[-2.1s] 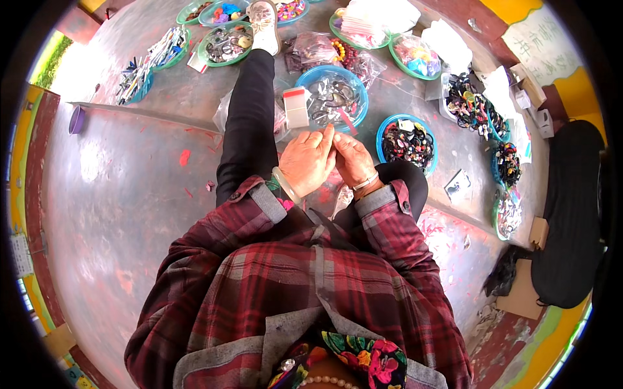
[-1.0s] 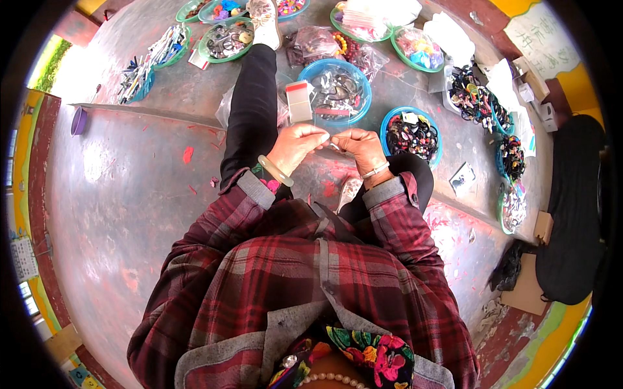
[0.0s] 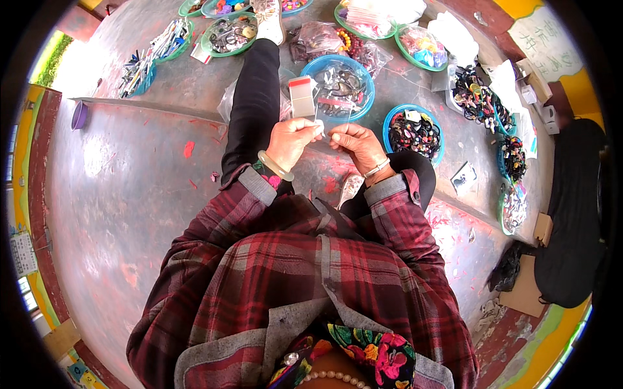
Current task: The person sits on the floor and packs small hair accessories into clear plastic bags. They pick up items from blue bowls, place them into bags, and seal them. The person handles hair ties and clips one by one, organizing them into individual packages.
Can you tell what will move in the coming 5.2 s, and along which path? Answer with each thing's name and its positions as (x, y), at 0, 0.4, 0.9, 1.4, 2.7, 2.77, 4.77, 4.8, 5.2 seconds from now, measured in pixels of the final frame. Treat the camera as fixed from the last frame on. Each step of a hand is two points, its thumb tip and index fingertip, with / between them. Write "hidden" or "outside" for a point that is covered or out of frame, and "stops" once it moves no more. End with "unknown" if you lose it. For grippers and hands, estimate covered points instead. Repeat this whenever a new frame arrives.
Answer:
small clear plastic bag with red strip: (331, 124) (332, 125) (331, 126) (326, 126) (319, 126) (319, 127) (315, 129) (315, 129) (322, 139)
left hand: (320, 127)/(322, 129) (321, 129)/(320, 131) (325, 132)/(326, 132) (320, 126)/(325, 127) (328, 135)/(332, 137) (325, 134)/(330, 135) (317, 136)/(326, 130) (318, 136)/(327, 129) (321, 141)/(329, 132)
right hand: (337, 137)/(331, 132) (333, 140)/(327, 136) (334, 142)/(333, 140) (328, 146)/(328, 143) (332, 143)/(340, 144) (330, 142)/(339, 146) (334, 138)/(332, 124) (334, 138)/(332, 124) (332, 141)/(330, 130)

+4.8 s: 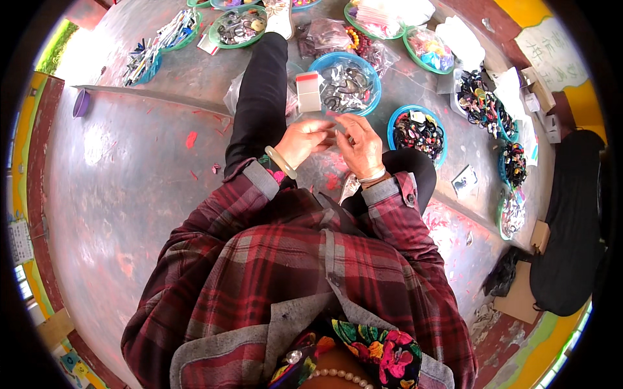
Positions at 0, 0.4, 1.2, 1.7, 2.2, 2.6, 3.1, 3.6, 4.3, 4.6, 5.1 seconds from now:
small clear plastic bag with red strip: (322, 124) (329, 134) (331, 130) (330, 137) (326, 139) (325, 141) (326, 139) (328, 139) (325, 138) (325, 141) (332, 145)
left hand: (325, 131)/(334, 125) (327, 136)/(336, 127) (325, 126)/(330, 129) (328, 134)/(334, 134) (320, 131)/(327, 130) (317, 135)/(325, 133) (321, 133)/(326, 131) (321, 138)/(328, 131) (323, 132)/(329, 130) (325, 135)/(334, 131) (331, 147)/(336, 141)
right hand: (341, 134)/(340, 119) (339, 136)/(337, 126) (339, 133)/(342, 118) (340, 131)/(339, 130) (334, 139)/(331, 133) (334, 138)/(333, 133) (335, 137)/(334, 132) (337, 134)/(337, 130) (333, 140)/(331, 128) (328, 147)/(330, 140) (320, 154)/(320, 149)

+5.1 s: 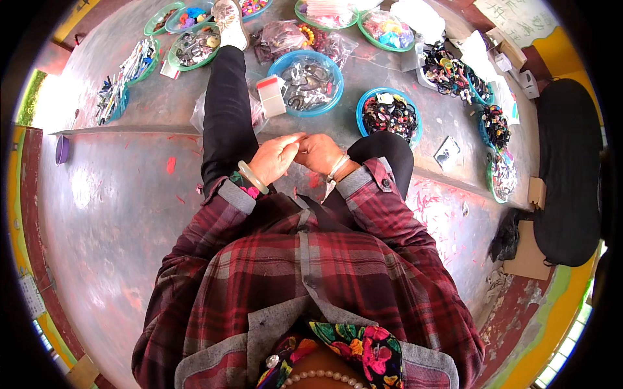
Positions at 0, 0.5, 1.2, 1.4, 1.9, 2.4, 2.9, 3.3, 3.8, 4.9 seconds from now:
small clear plastic bag with red strip: (300, 145) (293, 132) (293, 136) (293, 134) (290, 135) (290, 140) (280, 138) (270, 135) (274, 139) (281, 148)
left hand: (298, 147)/(303, 140) (281, 130)/(287, 128) (281, 125)/(289, 124) (278, 124)/(290, 122) (272, 125)/(286, 121) (285, 138)/(285, 129) (279, 136)/(284, 135) (268, 133)/(274, 132) (273, 136)/(278, 137) (277, 144)/(283, 145)
right hand: (291, 156)/(290, 151) (308, 124)/(301, 128) (307, 125)/(294, 129) (309, 124)/(294, 127) (306, 128)/(294, 128) (300, 143)/(297, 141) (292, 156)/(287, 149) (388, 120)/(386, 114) (396, 116)/(395, 116) (410, 101)/(411, 98)

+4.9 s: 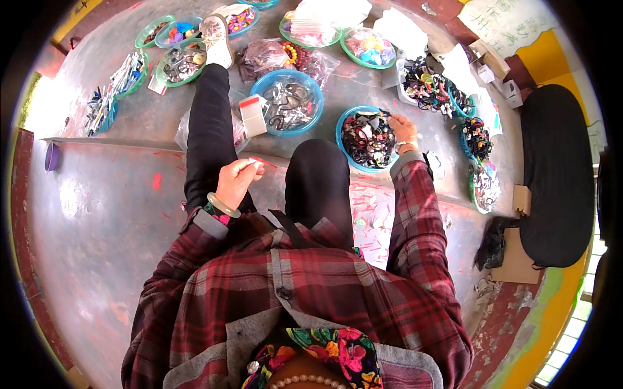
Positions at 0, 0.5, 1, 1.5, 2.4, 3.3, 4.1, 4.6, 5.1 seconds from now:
small clear plastic bag with red strip: (259, 167) (260, 170) (263, 173) (261, 171) (278, 170) (277, 180) (270, 191) (270, 190) (272, 185)
black hair tie with rainbow beads: (388, 119) (391, 124) (397, 126) (402, 111) (334, 104) (353, 126) (342, 173) (340, 170) (376, 147)
black hair tie with cream ornament in clear wrapper: (361, 120) (362, 125) (371, 122) (374, 129) (269, 147) (272, 178) (280, 166) (299, 152) (363, 121)
left hand: (255, 164)/(261, 165) (255, 167)/(262, 167) (257, 169)/(264, 169) (258, 168)/(263, 168) (276, 166)/(279, 159) (280, 173)/(281, 167) (261, 162)/(271, 162) (267, 164)/(277, 164) (266, 161)/(276, 163)
right hand: (388, 118)/(388, 115) (392, 126)/(393, 125) (400, 128)/(398, 125) (407, 106)/(409, 104) (355, 92)/(351, 89) (385, 116)/(379, 111) (332, 161)/(330, 141) (330, 149)/(329, 148) (381, 123)/(376, 132)

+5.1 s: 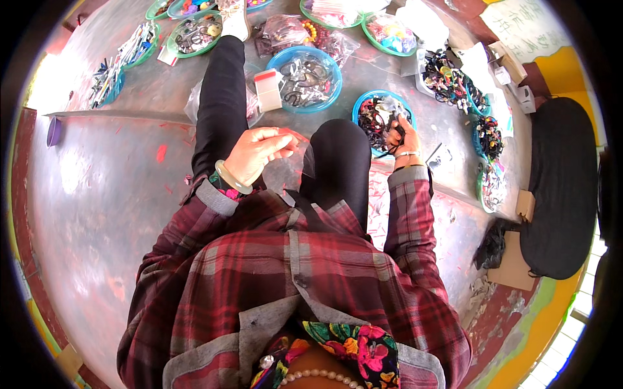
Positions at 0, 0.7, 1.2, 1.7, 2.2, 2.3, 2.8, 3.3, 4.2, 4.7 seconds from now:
small clear plastic bag with red strip: (289, 162) (290, 163) (293, 165) (295, 170) (299, 162) (302, 164) (303, 163) (304, 167) (284, 144) (294, 158)
black hair tie with rainbow beads: (395, 134) (391, 130) (343, 133) (317, 140) (307, 145) (309, 148) (315, 149) (312, 144) (325, 132) (304, 146)
left hand: (285, 137)/(295, 140) (287, 139)/(297, 143) (288, 146)/(299, 145) (291, 149)/(305, 145) (271, 138)/(287, 134) (273, 139)/(289, 136) (273, 139)/(288, 138) (283, 150)/(298, 148) (282, 139)/(290, 140) (293, 148)/(298, 146)
right hand: (402, 111)/(396, 119) (401, 135)/(397, 112) (346, 144)/(340, 108) (321, 137)/(313, 128) (318, 142)/(308, 134) (314, 146)/(306, 135) (326, 139)/(315, 129) (313, 147)/(309, 138) (331, 138)/(326, 122) (308, 147)/(310, 140)

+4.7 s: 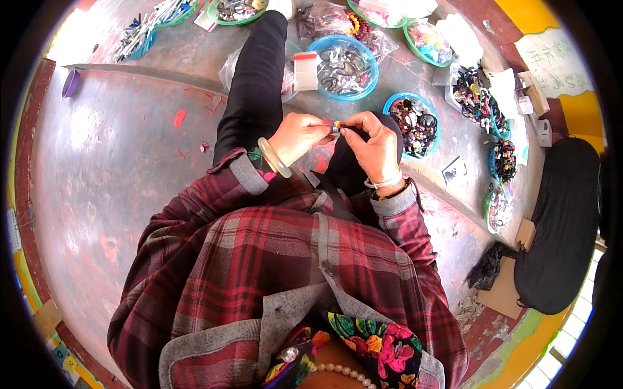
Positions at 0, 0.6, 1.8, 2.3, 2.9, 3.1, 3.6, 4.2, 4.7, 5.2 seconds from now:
small clear plastic bag with red strip: (326, 139) (324, 148) (323, 149) (322, 150) stops
black hair tie with rainbow beads: (342, 128) (335, 144) (337, 141) (332, 143) (331, 144) (330, 147) (330, 139) (325, 146) (324, 141) (325, 140)
left hand: (328, 129)/(332, 129) (330, 131)/(338, 130) (324, 124)/(333, 127) (328, 127)/(337, 133) (325, 123)/(333, 129) (328, 128)/(336, 132) (323, 120)/(333, 125) (326, 123)/(336, 126) (319, 113)/(330, 115) (319, 114)/(331, 114)
right hand: (345, 130)/(349, 124) (344, 142)/(341, 138) (349, 138)/(346, 128) (341, 142)/(333, 127) (347, 135)/(346, 129) (344, 136)/(343, 131) (346, 131)/(343, 121) (340, 138)/(333, 134) (340, 138)/(338, 118) (337, 138)/(336, 120)

